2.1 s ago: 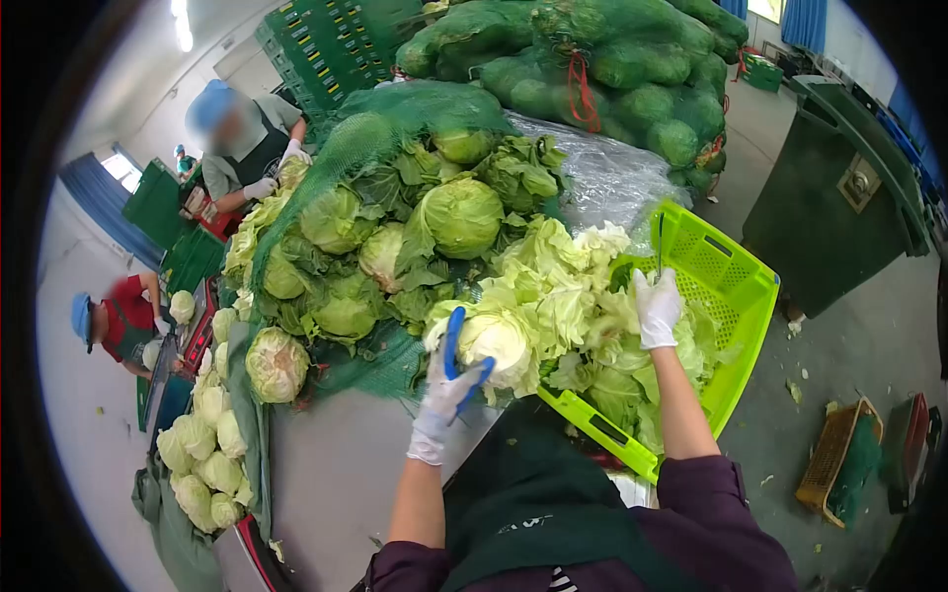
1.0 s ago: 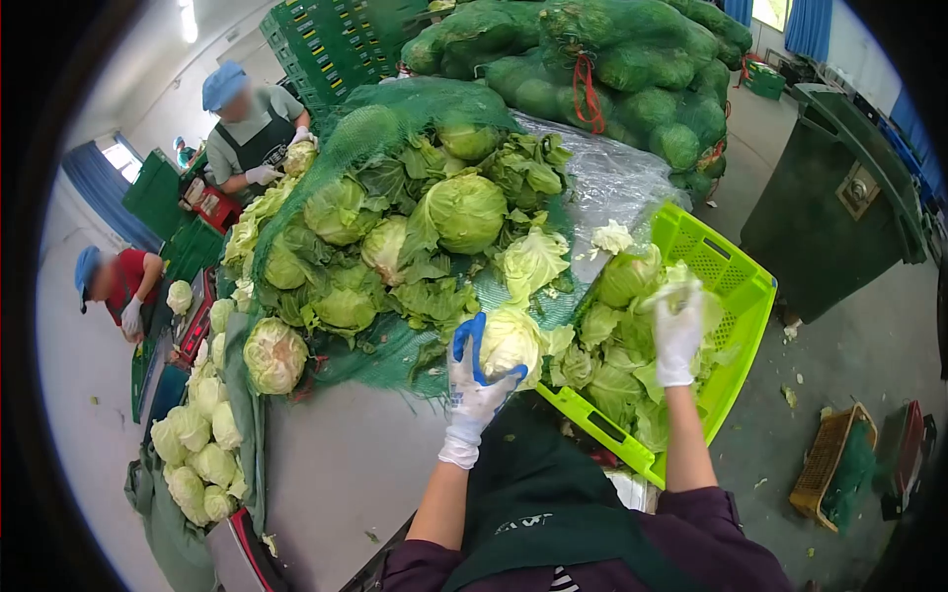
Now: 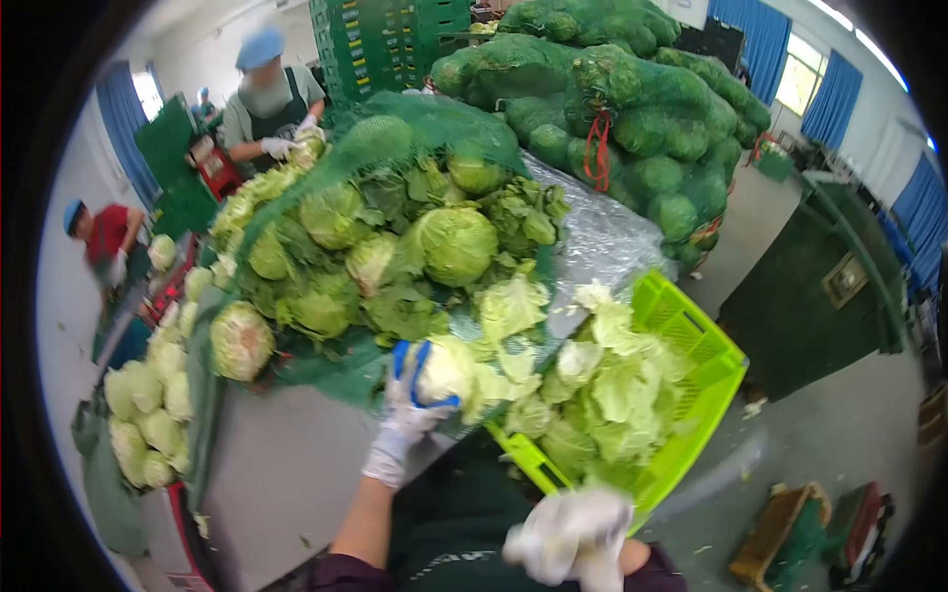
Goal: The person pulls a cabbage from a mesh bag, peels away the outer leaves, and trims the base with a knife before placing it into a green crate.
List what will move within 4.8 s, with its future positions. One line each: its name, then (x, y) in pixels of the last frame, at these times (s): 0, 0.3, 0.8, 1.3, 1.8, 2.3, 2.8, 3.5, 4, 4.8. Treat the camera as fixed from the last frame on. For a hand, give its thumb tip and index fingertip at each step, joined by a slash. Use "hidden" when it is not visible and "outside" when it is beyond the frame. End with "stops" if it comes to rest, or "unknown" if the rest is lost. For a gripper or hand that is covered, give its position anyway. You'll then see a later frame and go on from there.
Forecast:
pale cabbage head: (441, 371) (436, 364) (486, 379) (485, 393) (480, 399) (471, 410) (477, 420) (436, 396) (364, 397) (381, 396)
trimming knife: hidden hidden hidden hidden hidden hidden hidden (496, 370) (414, 337) (388, 351)
left hand: (455, 402)/(425, 348) (437, 397)/(414, 344) (455, 398)/(443, 353) (436, 397)/(469, 376) (431, 403)/(462, 379) (412, 408)/(448, 383) (431, 423)/(447, 377) (453, 437)/(442, 393) (311, 421)/(340, 386) (319, 415)/(355, 385)
right hand: (634, 553)/(564, 573) outside (490, 400)/(519, 358) (533, 391)/(571, 347) (533, 389)/(542, 374) (595, 358)/(619, 334) (562, 355)/(570, 354) (474, 417)/(500, 363) (396, 389)/(393, 377) (375, 414)/(382, 359)

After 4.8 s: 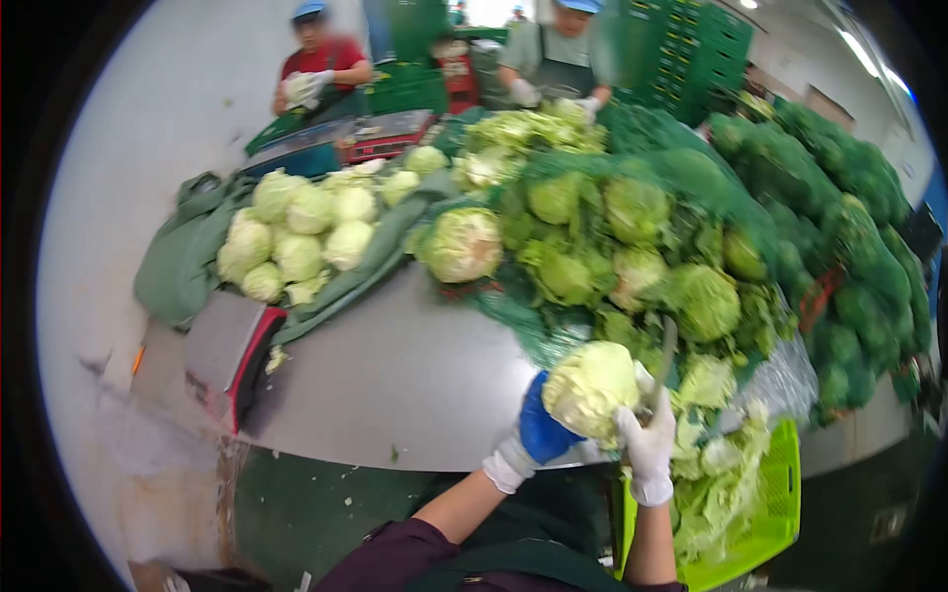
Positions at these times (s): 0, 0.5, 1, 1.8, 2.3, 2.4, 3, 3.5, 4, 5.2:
pale cabbage head: (591, 389) (390, 227) (388, 197) (397, 216) stops
cabbage head with browned leaves: (462, 244) (462, 244) (462, 244) (502, 279) (497, 277) (493, 272) (495, 275) (507, 299) (535, 350) (701, 431)
trimming knife: (662, 370) (743, 391) (734, 412) hidden hidden hidden (708, 502) (755, 461) (623, 358) (713, 443)
bunch of loose cabbage leaves: (726, 477) hidden hidden (735, 484) (728, 495) stops
left hand: (544, 375)/(586, 369) (352, 227)/(389, 210) (366, 188)/(380, 190) (523, 340)/(537, 315) (536, 294)/(537, 265) (523, 292)/(525, 262) (511, 290)/(511, 272) (523, 325)/(523, 297) (550, 360)/(558, 324) (716, 452)/(745, 403)
right hand: (618, 412)/(644, 370) (721, 402)/(720, 407) (711, 425)/(712, 429) (716, 479)/(715, 491) (692, 509)/(690, 521) (712, 494)/(708, 510) (704, 517)/(709, 533) (744, 483)/(752, 494) (608, 371)/(599, 370) (704, 471)/(718, 458)

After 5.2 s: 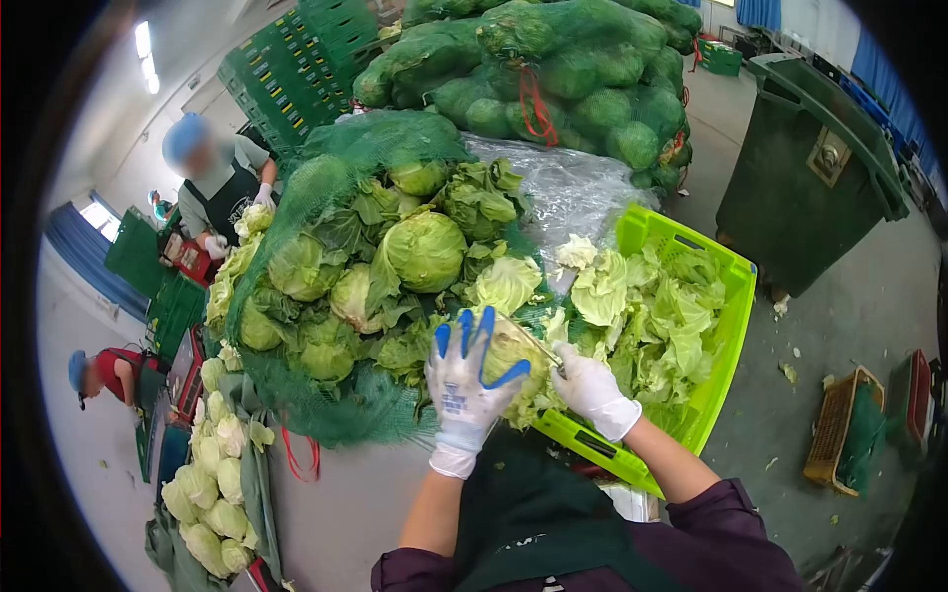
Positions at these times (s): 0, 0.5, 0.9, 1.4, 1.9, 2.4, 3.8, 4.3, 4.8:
cabbage head with browned leaves: (496, 361) (491, 352) (483, 346) (459, 330) (489, 356) (497, 363) (476, 393) (478, 398) (474, 401)
trimming knife: (536, 343) hidden hidden hidden hidden (564, 315) (524, 363) (528, 366) (531, 370)
left hand: (520, 368)/(485, 311) (490, 354)/(461, 308) (473, 318)/(439, 293) (420, 300)/(427, 291) (524, 343)/(496, 301) (551, 342)/(519, 303) (495, 441)/(461, 403) (480, 453)/(461, 417) (443, 428)/(412, 397)
right hand: (555, 372)/(560, 345) (553, 387)/(556, 382) (540, 351)/(542, 345) (517, 333)/(519, 332) (562, 365)/(565, 359) (561, 331)/(555, 330) (510, 398)/(521, 401) (514, 401)/(519, 400) (517, 402)/(521, 406)

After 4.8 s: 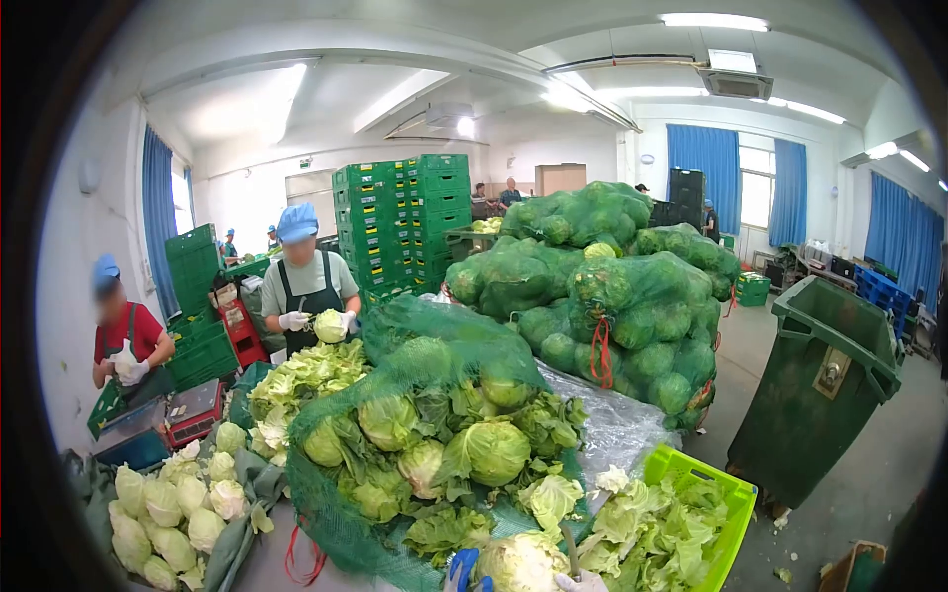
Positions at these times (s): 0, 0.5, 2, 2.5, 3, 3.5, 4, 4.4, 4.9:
cabbage head with browned leaves: (521, 570) (542, 552) (549, 533) (555, 546) (537, 541) (541, 547) (525, 553) (495, 557) (525, 553)
trimming knife: (572, 555) (595, 528) hidden (599, 506) (558, 528) (586, 490) (578, 506) (586, 503) (572, 534)
left hand: (490, 584)/(468, 555) (531, 555)/(505, 513) (560, 542)/(545, 505) (561, 562)/(550, 530) (547, 540)/(529, 507) (551, 553)/(532, 523) (547, 537)/(528, 505) (480, 551)/(463, 526) (513, 550)/(488, 522)
right hand: (557, 576)/(556, 581) (573, 563)/(579, 565) (569, 546)/(591, 519) (607, 513)/(615, 516) (563, 541)/(581, 522) (583, 502)/(582, 512) (557, 519)/(575, 520) (572, 515)/(593, 510) (541, 563)/(563, 531)

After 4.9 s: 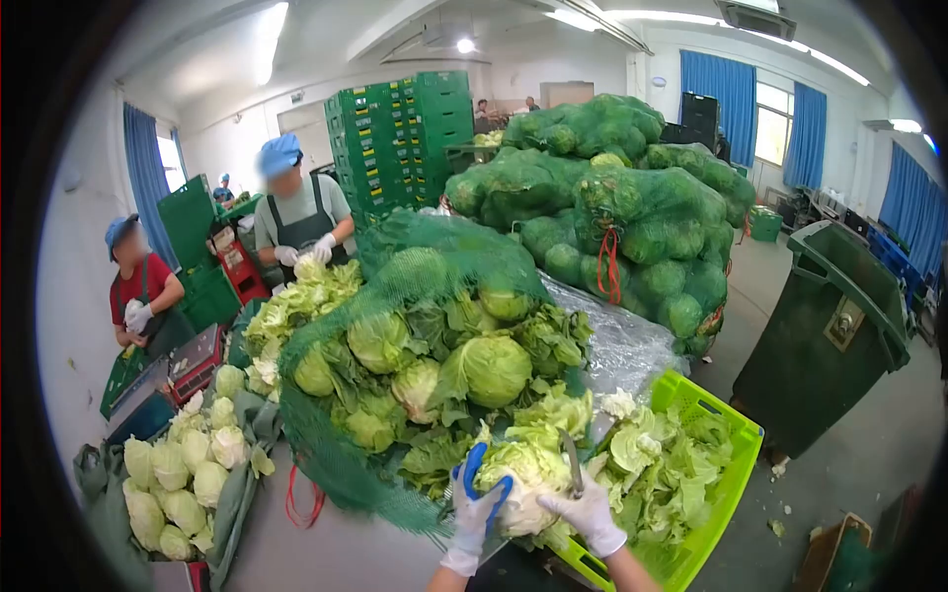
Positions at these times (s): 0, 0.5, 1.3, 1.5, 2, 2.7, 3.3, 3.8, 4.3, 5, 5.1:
cabbage head with browned leaves: (523, 487) (533, 476) (540, 476) (547, 472) (551, 468) (562, 479) (526, 484) (554, 475) stops
trimming knife: (573, 466) (581, 448) (561, 463) (575, 440) (595, 420) (597, 437) (596, 433) (595, 430) (596, 440) (597, 453) (612, 444)
left hand: (509, 484)/(483, 452) (485, 448)/(486, 444) (532, 446)/(532, 426) (536, 446)/(532, 426) (528, 449)/(525, 432) (560, 451)/(557, 432) (487, 461)/(490, 443) (546, 474)/(540, 447) (552, 446)/(542, 427) (573, 456)/(551, 433) (565, 462)/(547, 437)
right hand: (539, 500)/(565, 462) (553, 481)/(569, 450) (569, 481)/(592, 454) (580, 458)/(591, 445) (597, 434)/(593, 444) (577, 454)/(592, 445) (590, 474)/(615, 458) (578, 468)/(576, 447) (607, 481)/(629, 461) (587, 464)/(592, 463) (601, 461)/(605, 469)

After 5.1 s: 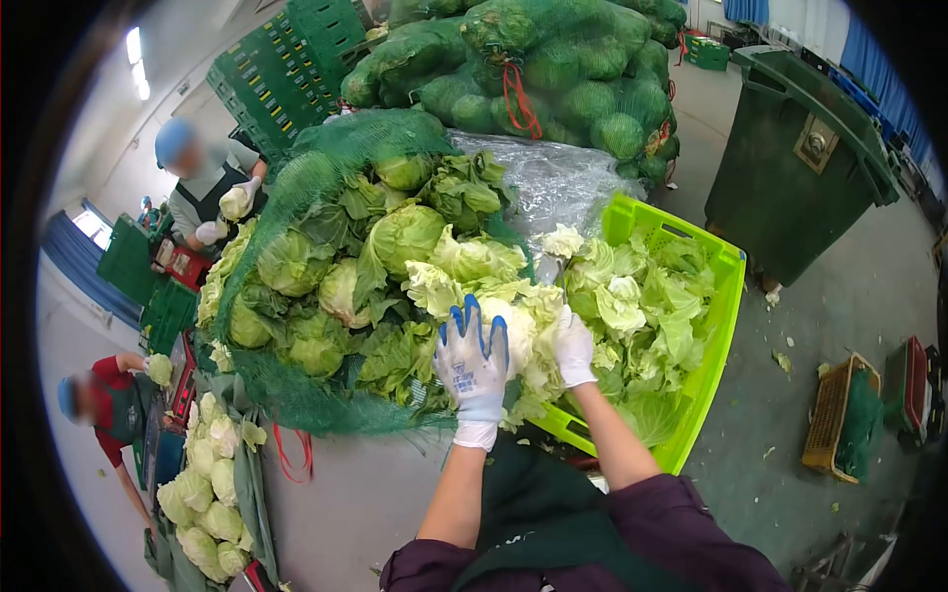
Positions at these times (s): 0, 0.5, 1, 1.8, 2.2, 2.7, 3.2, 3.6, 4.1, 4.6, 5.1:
cabbage head with browned leaves: (496, 337) (475, 351) (478, 355) (496, 351) (481, 342) (476, 352) (488, 329) (503, 334) (514, 344) (483, 335) (475, 327)
trimming knife: (564, 290) hidden hidden hidden (496, 320) (521, 307) (526, 290) (563, 267) (569, 264) hidden hidden
left hand: (498, 325)/(469, 302) (456, 353)/(442, 318) (457, 360)/(445, 322) (496, 347)/(476, 317) (472, 328)/(459, 306) (448, 352)/(432, 325) (504, 329)/(472, 270) (526, 351)/(491, 293) (535, 365)/(518, 311) (479, 327)/(458, 299) (437, 306)/(439, 296)
right hand: (556, 313)/(566, 320) (584, 309)/(614, 294) (534, 308)/(559, 300) (523, 294)/(528, 301) (519, 339)/(520, 308) (507, 324)/(511, 329) (501, 319)/(517, 291) (593, 273)/(620, 263) (554, 288)/(563, 289) (487, 332)/(512, 290) (576, 297)/(613, 262)

